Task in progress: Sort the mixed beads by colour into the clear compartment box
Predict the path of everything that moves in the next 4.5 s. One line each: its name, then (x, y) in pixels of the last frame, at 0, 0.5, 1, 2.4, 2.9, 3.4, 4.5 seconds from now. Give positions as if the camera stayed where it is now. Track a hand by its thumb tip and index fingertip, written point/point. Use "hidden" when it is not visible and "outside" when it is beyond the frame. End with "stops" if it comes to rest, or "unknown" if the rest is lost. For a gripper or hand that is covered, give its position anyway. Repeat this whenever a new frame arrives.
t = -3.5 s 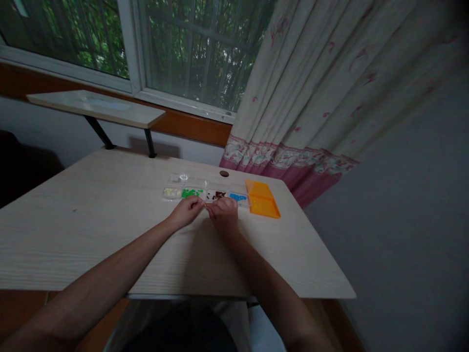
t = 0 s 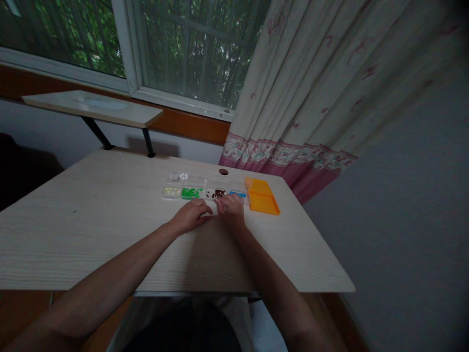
left hand: (209, 219)/(212, 215) (204, 207)/(202, 209) (172, 182)/(172, 183) (167, 181)/(173, 169) (171, 190)/(176, 180) (175, 204)/(175, 187) (195, 207)/(198, 197)

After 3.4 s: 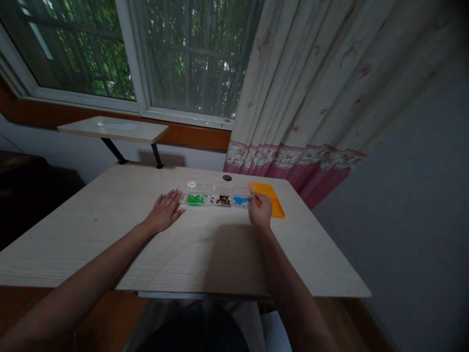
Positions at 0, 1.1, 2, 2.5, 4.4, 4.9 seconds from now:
left hand: (182, 210)/(182, 195) (201, 213)/(203, 203) stops
right hand: (254, 197)/(251, 194) (239, 199)/(237, 188) (228, 214)/(224, 202) (241, 198)/(242, 186) unknown

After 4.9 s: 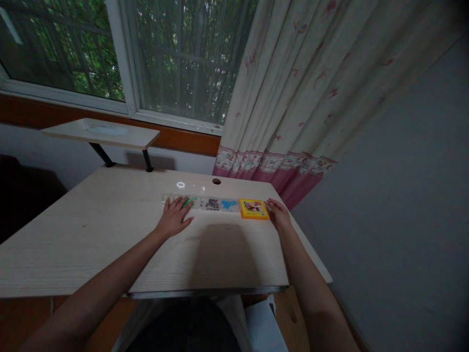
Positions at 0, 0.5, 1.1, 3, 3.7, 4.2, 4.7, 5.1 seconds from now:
clear box of blue beads: (229, 204) (229, 204) (234, 194) (247, 200) (247, 204) stops
clear box of brown beads: (210, 203) (210, 203) (210, 203) (210, 203) (238, 193) (251, 200) stops
clear box of green beads: (189, 201) (189, 201) (189, 201) (189, 201) (190, 202) (200, 204) (213, 206) (249, 193)
clear box for yellow beads: (168, 198) (168, 198) (168, 198) (168, 198) (171, 198) (173, 200) (185, 202) (190, 205)
left hand: (192, 217)/(193, 203) (192, 217)/(193, 203) (192, 217)/(193, 203) (192, 217)/(194, 203) (185, 208)/(179, 195) (186, 212)/(188, 201) (184, 209)/(182, 197) (187, 212)/(188, 202)

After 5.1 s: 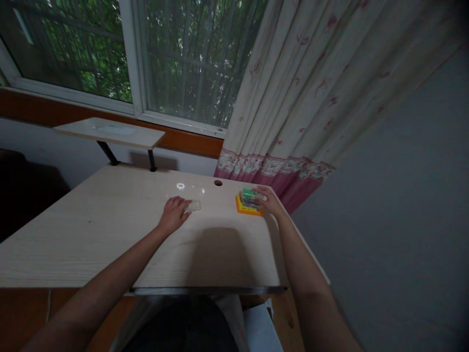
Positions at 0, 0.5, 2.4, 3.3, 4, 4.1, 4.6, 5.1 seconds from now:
clear box for yellow beads: (192, 205) (200, 209) hidden (258, 187) stops
left hand: (190, 212)/(191, 202) (191, 215)/(194, 205) (189, 213)/(192, 199) (186, 225)/(183, 210) unknown
right hand: (254, 196)/(252, 191) (200, 216)/(199, 200) unknown

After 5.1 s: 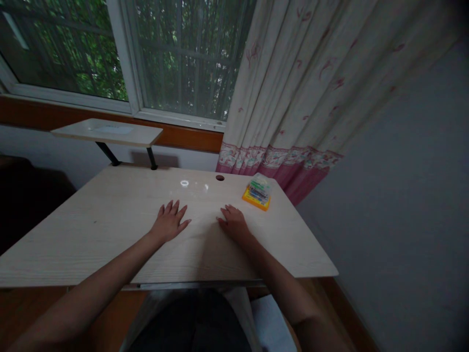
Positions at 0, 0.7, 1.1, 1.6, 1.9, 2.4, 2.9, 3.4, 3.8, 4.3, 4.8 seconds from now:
orange plastic case: (256, 201) (254, 201) (252, 201) (226, 197) (219, 199) stops
clear box of blue beads: (257, 198) (255, 197) (254, 197) (227, 192) (220, 194) stops
clear box of brown beads: (258, 193) (256, 193) (255, 193) (228, 188) (220, 190) stops
clear box of green beads: (259, 187) (257, 188) (256, 188) (228, 183) (221, 186) stops
clear box for yellow beads: (261, 180) (259, 181) (258, 182) (230, 177) (222, 179) (219, 176) (204, 202) (202, 207) stops
left hand: (189, 221)/(186, 207) (180, 202)/(183, 199) (181, 202)/(186, 200) stops

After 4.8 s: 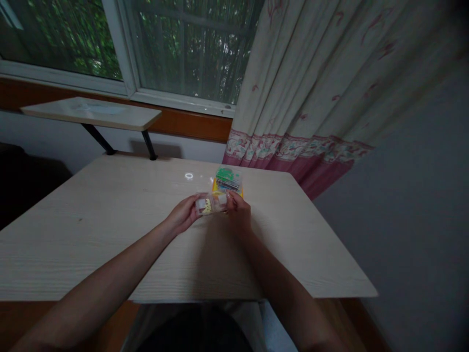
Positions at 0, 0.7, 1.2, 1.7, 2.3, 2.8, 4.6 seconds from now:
clear box of green beads: (229, 176) (229, 176) (229, 176) (229, 176) (229, 176) (229, 176) (179, 190)
clear box for yellow beads: (208, 204) (148, 185) (153, 185) (153, 184) (153, 188) (121, 182) (117, 180)
left hand: (202, 196)/(208, 195) (141, 183)/(138, 176) (147, 191)/(146, 176) (149, 191)/(143, 176) (146, 190)/(146, 179) (118, 180)/(110, 175) (161, 185)/(158, 169)
right hand: (229, 196)/(225, 191) (224, 198)/(221, 192) (224, 199)/(220, 193) (223, 199)/(220, 193) (223, 200)/(219, 194) (223, 199)/(219, 194) (179, 200)/(185, 184)

